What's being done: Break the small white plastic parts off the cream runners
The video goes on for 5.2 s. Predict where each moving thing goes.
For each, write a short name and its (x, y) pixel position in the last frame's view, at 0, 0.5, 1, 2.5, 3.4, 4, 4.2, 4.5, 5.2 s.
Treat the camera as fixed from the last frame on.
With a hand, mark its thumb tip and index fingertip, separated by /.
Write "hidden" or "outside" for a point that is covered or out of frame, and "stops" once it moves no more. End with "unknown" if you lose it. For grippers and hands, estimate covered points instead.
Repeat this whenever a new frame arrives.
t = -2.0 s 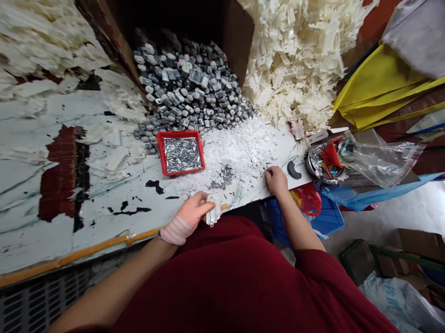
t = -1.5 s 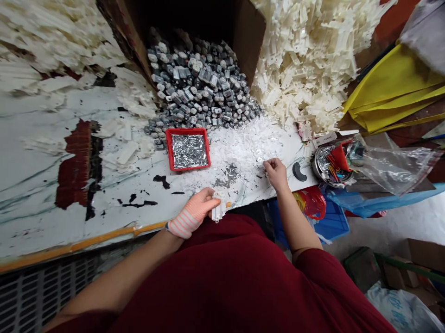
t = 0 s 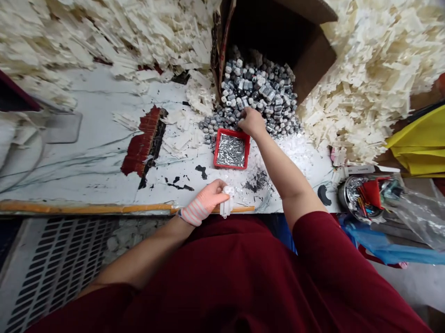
white plastic housing half: (226, 203) (231, 189) (232, 194) (240, 207) (241, 196) stops
cream plastic cover half: hidden hidden hidden hidden (277, 194) (243, 192) (243, 189) (241, 189) (243, 194)
small grey block: (243, 115) (239, 190) (238, 191) (247, 204) hidden hidden hidden hidden hidden
left hand: (230, 197)/(227, 192) (235, 188)/(225, 185) (235, 189)/(229, 185) (246, 197)/(245, 196) (246, 190)/(243, 187) (242, 196)/(239, 189) (245, 195)/(243, 187) (244, 192)/(239, 183) (238, 196)/(236, 181)
right hand: (238, 122)/(240, 117) (233, 189)/(232, 189) (255, 148)/(255, 152) (316, 129)/(319, 128) (280, 180)/(278, 171) (241, 191)/(245, 184) (242, 189)/(248, 191) (241, 194)/(248, 194) (232, 212)/(239, 195)

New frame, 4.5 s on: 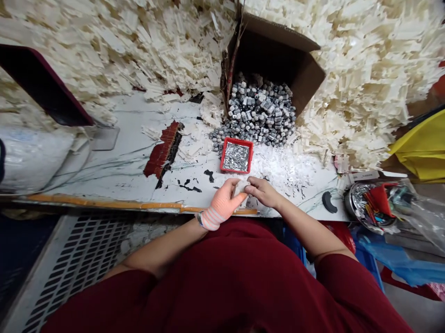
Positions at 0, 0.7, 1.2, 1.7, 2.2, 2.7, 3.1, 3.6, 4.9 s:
white plastic housing half: (241, 190) (240, 190) (228, 189) (227, 184) (229, 189) (159, 228) hidden hidden hidden
cream plastic cover half: (243, 188) (243, 191) (231, 190) (230, 183) (231, 189) (160, 228) hidden hidden hidden
white plastic housing half: hidden hidden hidden hidden hidden hidden hidden (200, 189) (238, 200)
left hand: (245, 191)/(241, 183) (238, 191)/(237, 180) (229, 187)/(228, 183) (226, 189)/(226, 176) (231, 193)/(228, 179) unknown
right hand: (242, 191)/(249, 194) (233, 206)/(239, 191) (224, 195)/(230, 189) (221, 199)/(234, 180) (219, 204)/(231, 190) (247, 182)/(248, 177) (278, 189)/(275, 186) (271, 192)/(268, 191) (256, 187)/(252, 185)

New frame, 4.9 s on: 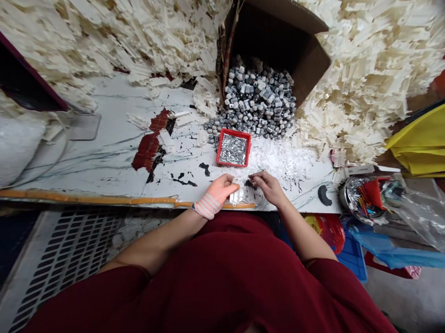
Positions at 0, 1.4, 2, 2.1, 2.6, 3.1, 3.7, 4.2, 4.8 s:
white plastic housing half: (236, 194) (221, 192) (213, 189) (214, 189) (220, 191) (225, 194) (228, 197) (237, 195) (237, 200)
left hand: (240, 185)/(236, 183) (226, 185)/(223, 181) (221, 181)/(217, 178) (221, 181)/(218, 178) (228, 184)/(226, 180) (232, 187)/(229, 184) (236, 189)/(233, 185) (241, 188)/(236, 184) (240, 192)/(233, 189)
right hand: (254, 181)/(250, 179) (238, 168)/(234, 161) (234, 147)/(232, 146) (234, 146)/(233, 145) (255, 175)/(255, 175) (271, 176)/(268, 175) (259, 186)/(255, 184) (247, 179)/(245, 180) (244, 188)/(244, 190)

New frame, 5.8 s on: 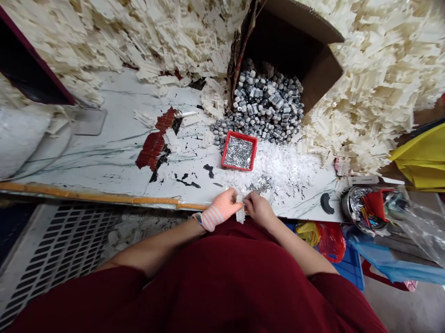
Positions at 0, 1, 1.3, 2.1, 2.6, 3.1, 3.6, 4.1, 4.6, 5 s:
white plastic housing half: (240, 211) (239, 203) (241, 205) (247, 209) (247, 209) (250, 207) stops
left hand: (240, 204)/(236, 201) (243, 197)/(237, 194) (244, 198)/(239, 195) (253, 202)/(245, 198) (253, 203)/(246, 199) (257, 202)/(249, 199) (254, 201)/(248, 196) (259, 200)/(251, 196) (257, 202)/(252, 198) unknown
right hand: (245, 201)/(246, 203) (252, 182)/(251, 184) (251, 193)/(251, 195) (259, 197)/(257, 199) (271, 193)/(270, 193) (257, 195)/(257, 196) (259, 194)/(259, 196) (261, 193)/(261, 196) (283, 183)/(282, 186) (292, 182)/(292, 182)

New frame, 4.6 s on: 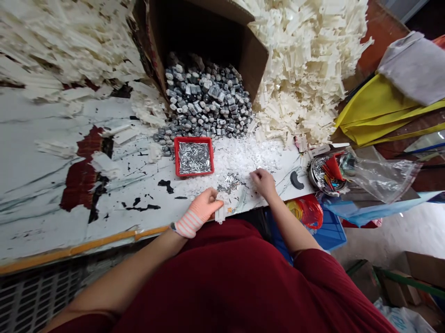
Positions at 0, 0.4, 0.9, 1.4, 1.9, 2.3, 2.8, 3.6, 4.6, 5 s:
white plastic housing half: (220, 211) (218, 209) (214, 207) (209, 212) (204, 207) (204, 194) (204, 182) (204, 187) (205, 198) (206, 189)
cream plastic cover half: hidden hidden hidden hidden hidden hidden hidden hidden (215, 197) (209, 187)
small grey block: hidden hidden hidden hidden (222, 137) (224, 141) (211, 172) (210, 184) hidden hidden
right hand: (248, 175)/(249, 177) (257, 171)/(258, 171) (216, 195)/(217, 197) (226, 143)/(226, 139) (223, 140)/(220, 137) (224, 145)/(220, 140) (211, 170)/(209, 166) (252, 129)/(252, 123) (213, 187)/(216, 184) (209, 179)/(217, 182)

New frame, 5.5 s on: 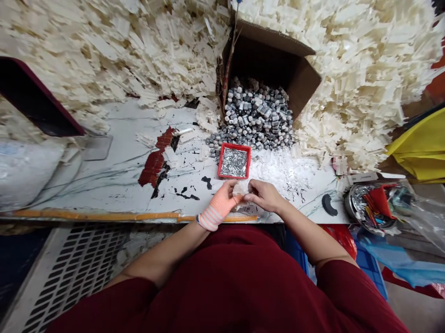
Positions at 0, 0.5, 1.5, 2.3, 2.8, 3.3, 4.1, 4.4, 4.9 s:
white plastic housing half: (171, 157) (171, 157) hidden (233, 206) (239, 205) (236, 204) (240, 207) (239, 215) (234, 208)
left hand: (246, 195)/(241, 183) (237, 192)/(237, 182) (164, 158)/(168, 158) (237, 196)/(235, 195) (242, 197)/(238, 198) (240, 198)/(235, 197) (243, 199)/(236, 198) (242, 207)/(236, 204) (239, 201)/(234, 200)
right hand: (240, 197)/(249, 196) (237, 206)/(246, 189) (276, 180)/(277, 174) (261, 190)/(258, 187) (246, 192)/(245, 192) (256, 187)/(254, 184) (244, 195)/(245, 196) (243, 203)/(245, 206) (251, 185)/(250, 186)

